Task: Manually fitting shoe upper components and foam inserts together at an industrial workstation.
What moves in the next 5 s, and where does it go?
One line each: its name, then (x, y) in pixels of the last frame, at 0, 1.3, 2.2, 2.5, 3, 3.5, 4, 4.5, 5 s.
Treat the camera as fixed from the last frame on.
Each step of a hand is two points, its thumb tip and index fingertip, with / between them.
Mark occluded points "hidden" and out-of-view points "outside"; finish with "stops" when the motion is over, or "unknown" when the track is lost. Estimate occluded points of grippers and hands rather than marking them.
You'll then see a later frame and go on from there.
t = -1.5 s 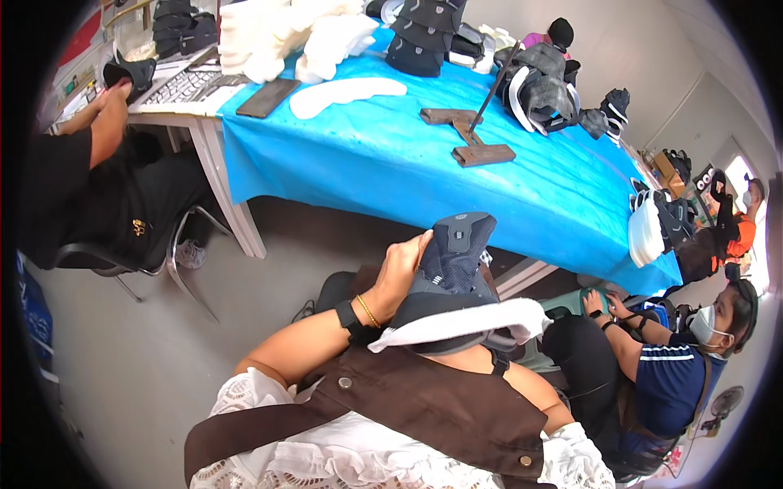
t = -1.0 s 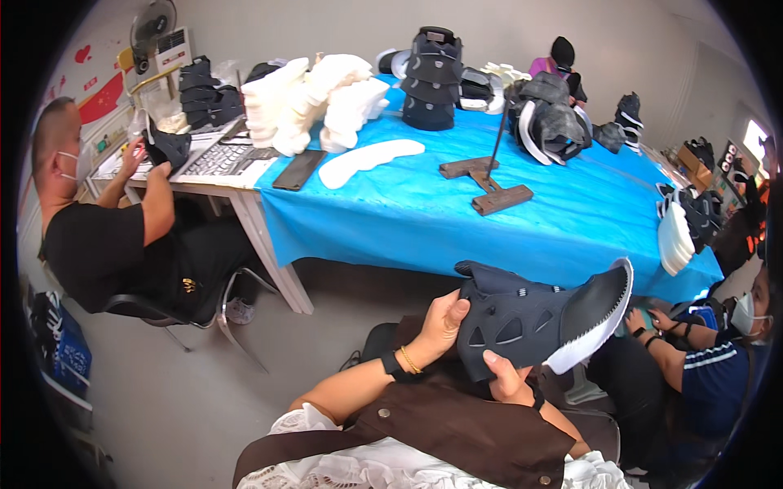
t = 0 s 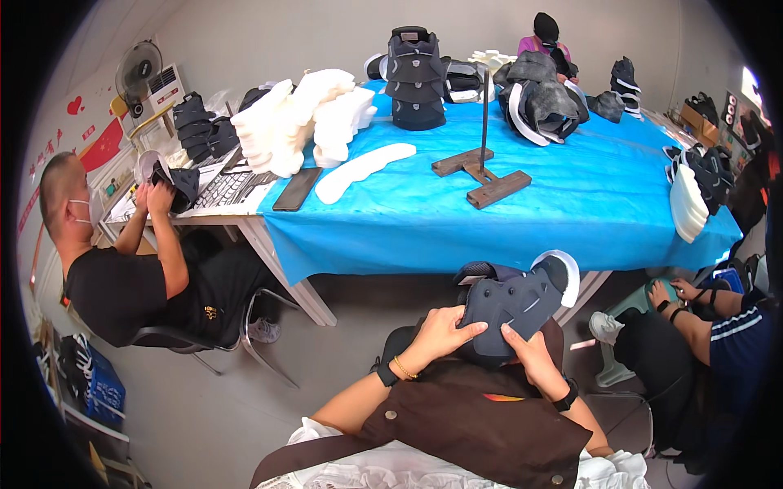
navy shoe upper with white edge: (511, 308) (500, 312) (430, 5) (408, 10) (417, 14) (415, 26) (409, 40) (410, 45) (399, 41)
left hand: (480, 322)/(474, 315) (471, 369)/(478, 342) outside (415, 15)/(410, 2) (420, 10)/(414, 0) (425, 19)/(422, 13) (417, 11)/(406, 20) (422, 37)/(401, 35) (407, 52)/(393, 29)
right hand: (509, 321)/(503, 314) (515, 335)/(521, 336) (576, 185)/(579, 169) (571, 201)/(572, 188) stops

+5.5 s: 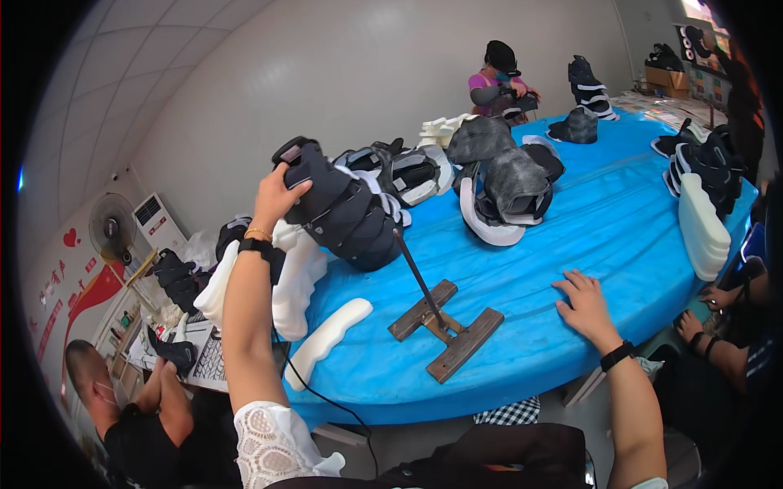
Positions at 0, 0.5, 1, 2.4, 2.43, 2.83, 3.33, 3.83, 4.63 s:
stack of navy shoe uppers: (358, 229) (358, 229) (358, 229) (347, 233) (351, 229) (338, 238) stops
grey inside-out shoe upper: (481, 139) (481, 139) (481, 139) (481, 139) (481, 139) (481, 139) (481, 139) (481, 139) (533, 118)
grey inside-out shoe upper: (516, 178) (516, 178) (516, 178) (516, 178) (516, 178) (516, 178) (516, 178) (496, 179) (533, 162)
grey inside-out shoe upper: (500, 210) (500, 210) (500, 210) (500, 210) (500, 210) (500, 210) (500, 210) (482, 214) (548, 193)
left hand: (307, 179)/(290, 170) (310, 172)/(298, 163) (338, 189)/(315, 158) (395, 248)/(394, 249) (401, 250)/(403, 248) (435, 289)/(439, 280) (446, 300)/(444, 299) (435, 305)/(432, 302) (427, 305)/(426, 302)
right hand: (559, 301)/(557, 283) (563, 300)/(559, 281) (566, 300)/(562, 281) (562, 296)/(559, 276) (565, 296)/(562, 277) (572, 289)/(568, 272) (548, 237)/(537, 214) (493, 194)/(493, 160) (602, 138)/(602, 136)

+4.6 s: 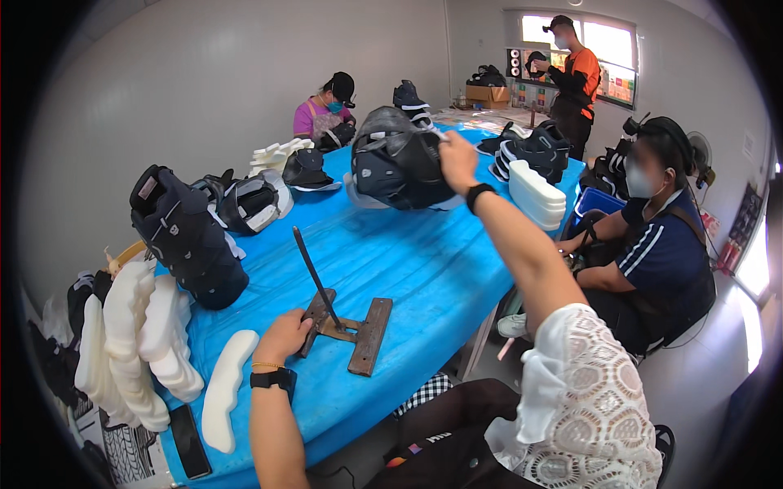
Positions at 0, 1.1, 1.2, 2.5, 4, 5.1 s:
grey inside-out shoe upper: (385, 128) (476, 215) (478, 213) hidden (121, 457) (121, 457)
grey inside-out shoe upper: (389, 165) (483, 280) (484, 280) (425, 282) (431, 286) (470, 221)
grey inside-out shoe upper: (410, 186) (529, 279) (527, 291) (481, 308) (469, 234) (431, 288)
left hand: (313, 314)/(308, 314) (488, 227)/(466, 207) (489, 225)/(468, 201) unknown
right hand: (451, 139)/(449, 138) (505, 271)/(525, 221) (499, 269)/(522, 217) (455, 255)/(450, 219) (480, 273)/(479, 244) (487, 169)/(487, 167)

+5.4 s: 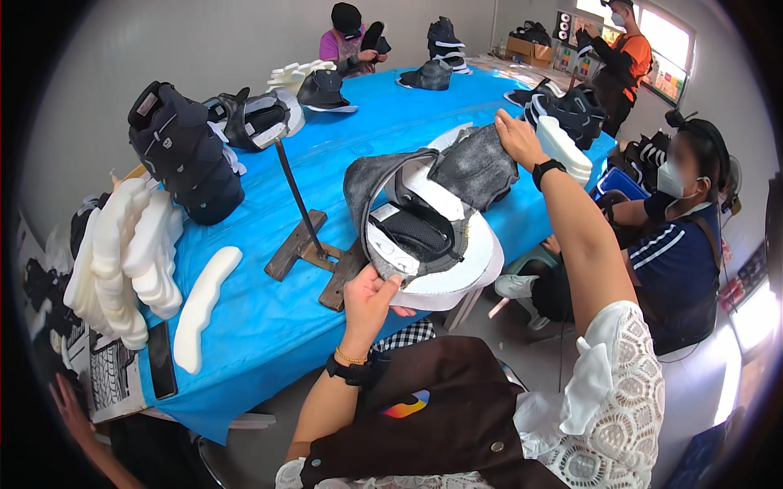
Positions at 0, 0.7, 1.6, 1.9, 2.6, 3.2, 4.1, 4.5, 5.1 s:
grey inside-out shoe upper: (475, 166) (497, 134) (482, 135) stops
grey inside-out shoe upper: (418, 229) (431, 236) (445, 262) (460, 334) (425, 397) (414, 393) (428, 396) (425, 405) (397, 388)
white wavy foam insert: (202, 304) (202, 304) (202, 304) (202, 304) (202, 304) (202, 304) (202, 304) (202, 297) (234, 325)
left hand: (397, 271)/(402, 266) (382, 276)/(387, 258) (410, 323)/(391, 331) (378, 351)/(388, 330) (406, 423)/(390, 384) (351, 414)/(351, 426) (365, 408)/(368, 392) (202, 345)/(176, 340) (225, 411)/(248, 397)
right hand: (495, 115)/(497, 115) (523, 154)/(519, 152) (510, 273)/(491, 259) (489, 317)/(485, 295) (451, 355)/(440, 339) (473, 415)/(466, 340) (475, 376)/(468, 331) (498, 356)/(465, 317) (511, 333)/(493, 314)

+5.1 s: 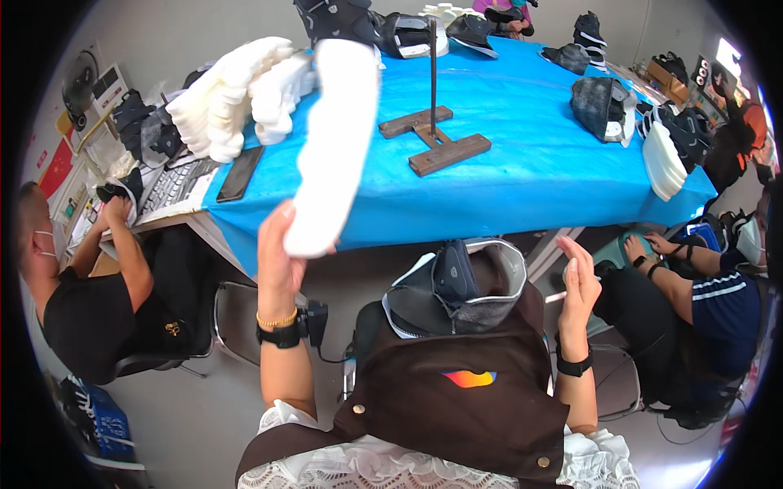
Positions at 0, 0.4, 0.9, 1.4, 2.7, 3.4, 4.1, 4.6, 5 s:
grey inside-out shoe upper: (456, 289) (456, 289) (456, 289) (456, 289) (456, 289) (495, 253) (429, 294) stops
white wavy foam insert: (334, 149) (505, 271) (459, 303) (468, 311) (353, 211) (337, 301) (444, 302) (446, 317) (442, 321)
left hand: (286, 200)/(313, 203) (427, 316)/(435, 300) (433, 344)/(431, 268) (440, 348)/(432, 279) (408, 253)/(416, 219) (381, 309)/(410, 249) (418, 323)/(412, 303) (423, 335)/(414, 316) (422, 337)/(412, 316)
right hand: (575, 257)/(564, 238) (527, 271)/(535, 226) (482, 309)/(458, 297) (490, 331)/(506, 260) (536, 277)/(549, 243) (545, 213)/(525, 173) (497, 267)/(459, 228) (465, 289)/(450, 257) (463, 292)/(447, 263)

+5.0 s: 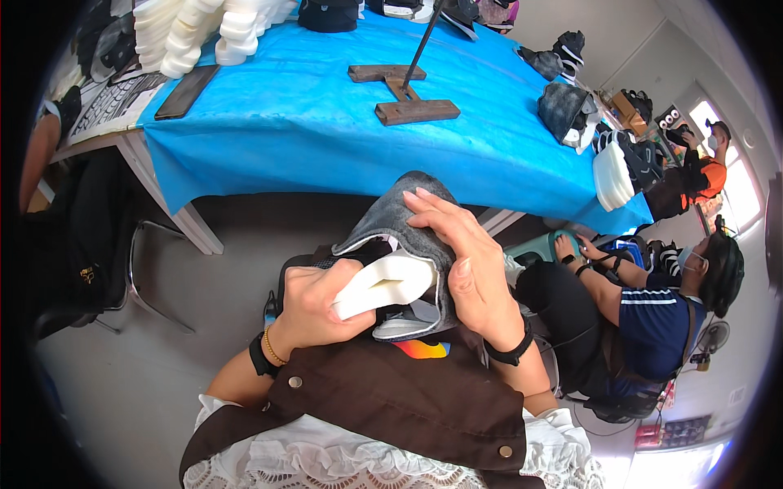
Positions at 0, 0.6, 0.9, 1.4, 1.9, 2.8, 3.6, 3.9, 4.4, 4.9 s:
grey inside-out shoe upper: (404, 242) (403, 240) (402, 240) (411, 244) (406, 246) (400, 241) (396, 245) (393, 243) (421, 237) (404, 238)
white wavy foam insert: (385, 284) (382, 286) (382, 294) (404, 299) (411, 313) (408, 308) (412, 311) (410, 314) (424, 308) (418, 290)
left hand: (368, 298)/(363, 273) (367, 300)/(360, 276) (373, 303)/(364, 279) (397, 310)/(381, 277) (388, 295)/(400, 269) (401, 284)/(402, 269) (396, 288)/(399, 284) (394, 281)/(393, 281) (406, 277)/(410, 259) (391, 277)/(380, 258)
right hand: (442, 249)/(421, 216) (438, 246)/(420, 219) (432, 254)/(417, 224) (450, 265)/(438, 209) (440, 279)/(425, 220) (438, 277)/(424, 216) (441, 270)/(417, 218) (434, 277)/(416, 220) (458, 271)/(473, 212) (445, 290)/(429, 212)

